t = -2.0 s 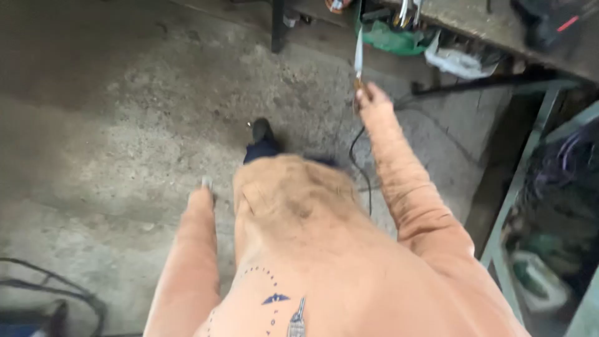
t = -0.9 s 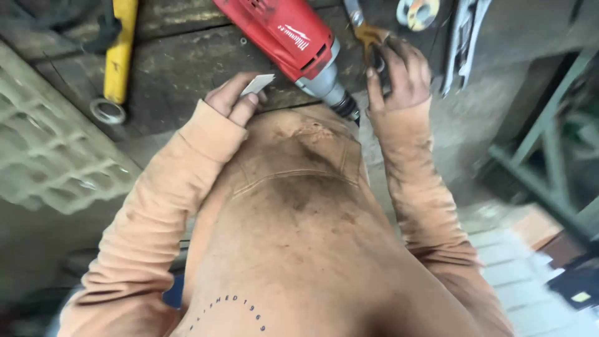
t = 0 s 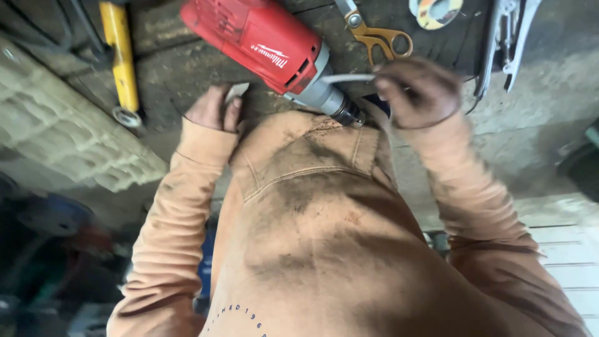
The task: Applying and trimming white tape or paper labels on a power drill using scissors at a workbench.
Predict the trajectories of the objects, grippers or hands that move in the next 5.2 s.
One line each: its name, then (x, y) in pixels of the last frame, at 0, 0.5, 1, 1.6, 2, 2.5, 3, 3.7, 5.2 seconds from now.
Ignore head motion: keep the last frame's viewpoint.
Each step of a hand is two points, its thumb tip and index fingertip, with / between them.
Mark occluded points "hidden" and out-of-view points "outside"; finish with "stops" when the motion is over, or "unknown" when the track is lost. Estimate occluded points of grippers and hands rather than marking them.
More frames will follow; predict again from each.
red Milwaukee power drill: (262, 45) (262, 45) (262, 45) (244, 42) (243, 38) (247, 36) (244, 37) (246, 33) (213, 11)
single white strip: (354, 78) (352, 77) (310, 95) (311, 63) (300, 57) (302, 58) (306, 59) (307, 61) (298, 77)
small stack of white strips: (237, 92) (211, 80) stops
left hand: (238, 101)/(234, 89) (245, 95)/(227, 68) (275, 109)/(283, 91) (273, 75)/(280, 63) (279, 77)/(282, 60) (277, 75)/(288, 61) (274, 82)/(292, 69) (291, 80)/(292, 60) (249, 89)/(252, 67)
right hand: (375, 82)/(378, 75) (374, 64)/(378, 67) (322, 94)/(324, 86) (328, 62)/(323, 54) (314, 57)/(311, 52) (323, 61)/(314, 52) (329, 67)/(315, 52) (320, 65)/(313, 52) (303, 83)/(312, 81)

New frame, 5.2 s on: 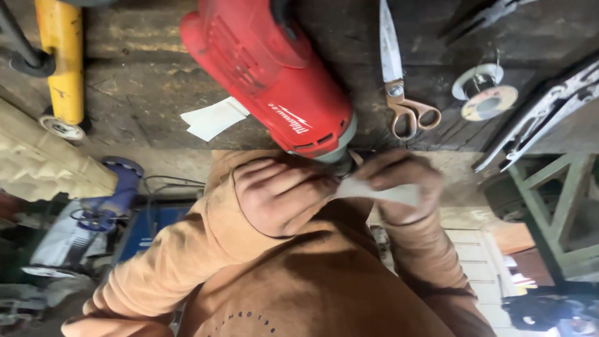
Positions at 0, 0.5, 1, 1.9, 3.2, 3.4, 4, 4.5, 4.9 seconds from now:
red Milwaukee power drill: (276, 80) (273, 84) (272, 81) (312, 107) (317, 108) (317, 105) (299, 88) (271, 102) (267, 92)
single white strip: (377, 193) (401, 148) (392, 147) (383, 149) (372, 163) (378, 163) (383, 188) (381, 194) (397, 191)
left hand: (317, 201)/(328, 180) (306, 186)/(317, 166) (306, 182)/(317, 161) (355, 164)/(353, 148) (349, 165)/(358, 158) (352, 168)/(359, 159) (367, 158)/(376, 87) (316, 144)/(342, 124) (307, 134)/(333, 126)
right hand: (371, 184)/(379, 179) (379, 141)/(401, 139) (376, 138)/(388, 135) (371, 138)/(371, 139) (389, 150)/(388, 143) (391, 149)/(391, 141) (375, 199)/(387, 173) (369, 203)/(390, 179) (391, 177)/(404, 179)

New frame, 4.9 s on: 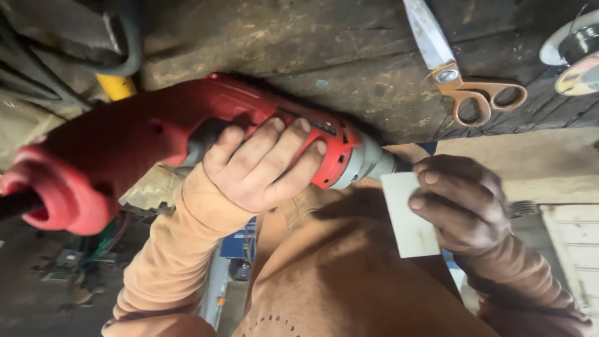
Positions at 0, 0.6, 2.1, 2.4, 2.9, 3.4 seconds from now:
red Milwaukee power drill: (234, 117) (217, 114) (275, 134) (281, 148) (278, 185) (287, 180)
single white strip: (410, 214) (361, 184) (334, 198) (347, 188) (314, 193) (328, 190)
left hand: (292, 153)/(316, 145) (290, 155)/(306, 141) (323, 192)/(308, 202) (331, 197)/(316, 207) (308, 213)/(297, 215) (317, 207)/(305, 206)
right hand: (406, 194)/(416, 201) (372, 191)/(356, 194) (355, 192)/(353, 188) (376, 189)/(379, 172) (401, 198)/(412, 189) (393, 191)/(408, 186)

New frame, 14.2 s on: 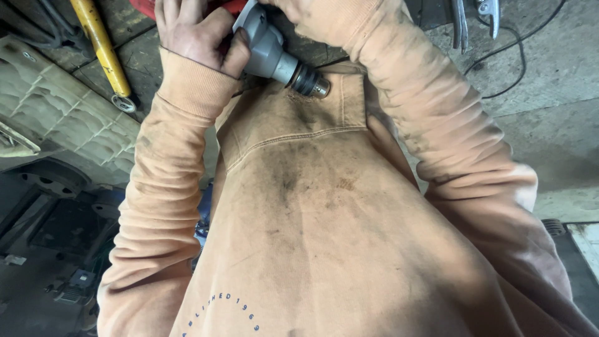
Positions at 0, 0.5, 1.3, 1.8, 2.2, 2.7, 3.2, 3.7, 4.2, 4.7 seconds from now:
orange-handled scissors: hidden hidden hidden outside outside outside outside outside outside (247, 74)
red Milwaukee power drill: (239, 14) (244, 24) outside stops
single white strip: (245, 14) (243, 12) (273, 3) (241, 106) (232, 108) (265, 104) (308, 69) (247, 47) (194, 44) (234, 42)
left hand: (238, 42)/(230, 34) (239, 37)/(226, 36) (211, 67)/(204, 54) (240, 123)/(227, 110) (226, 125)/(223, 109) (256, 115)/(256, 100) (295, 90)/(296, 79) (253, 84)/(264, 77) (202, 84)/(218, 83) (238, 76)/(252, 63)

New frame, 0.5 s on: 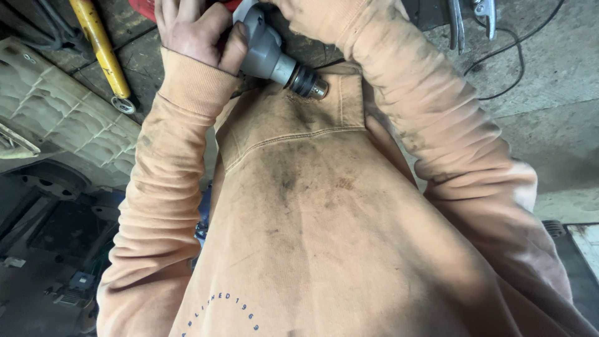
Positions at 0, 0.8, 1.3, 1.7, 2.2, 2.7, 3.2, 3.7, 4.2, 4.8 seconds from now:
orange-handled scissors: hidden hidden outside outside outside outside outside outside (245, 68) (202, 154)
red Milwaukee power drill: (239, 14) outside stops
single white strip: (243, 9) outside (239, 100) (231, 103) (264, 100) (308, 66) (245, 42) (193, 39) (233, 38) (215, 70)
left hand: (239, 34)/(226, 32) (210, 63)/(204, 50) (238, 118)/(225, 106) (225, 121)/(222, 104) (255, 111)/(256, 97) (295, 88)/(296, 76) (252, 79)/(262, 72) (200, 79)/(218, 78) (238, 73)/(252, 60) (216, 116)/(232, 104)

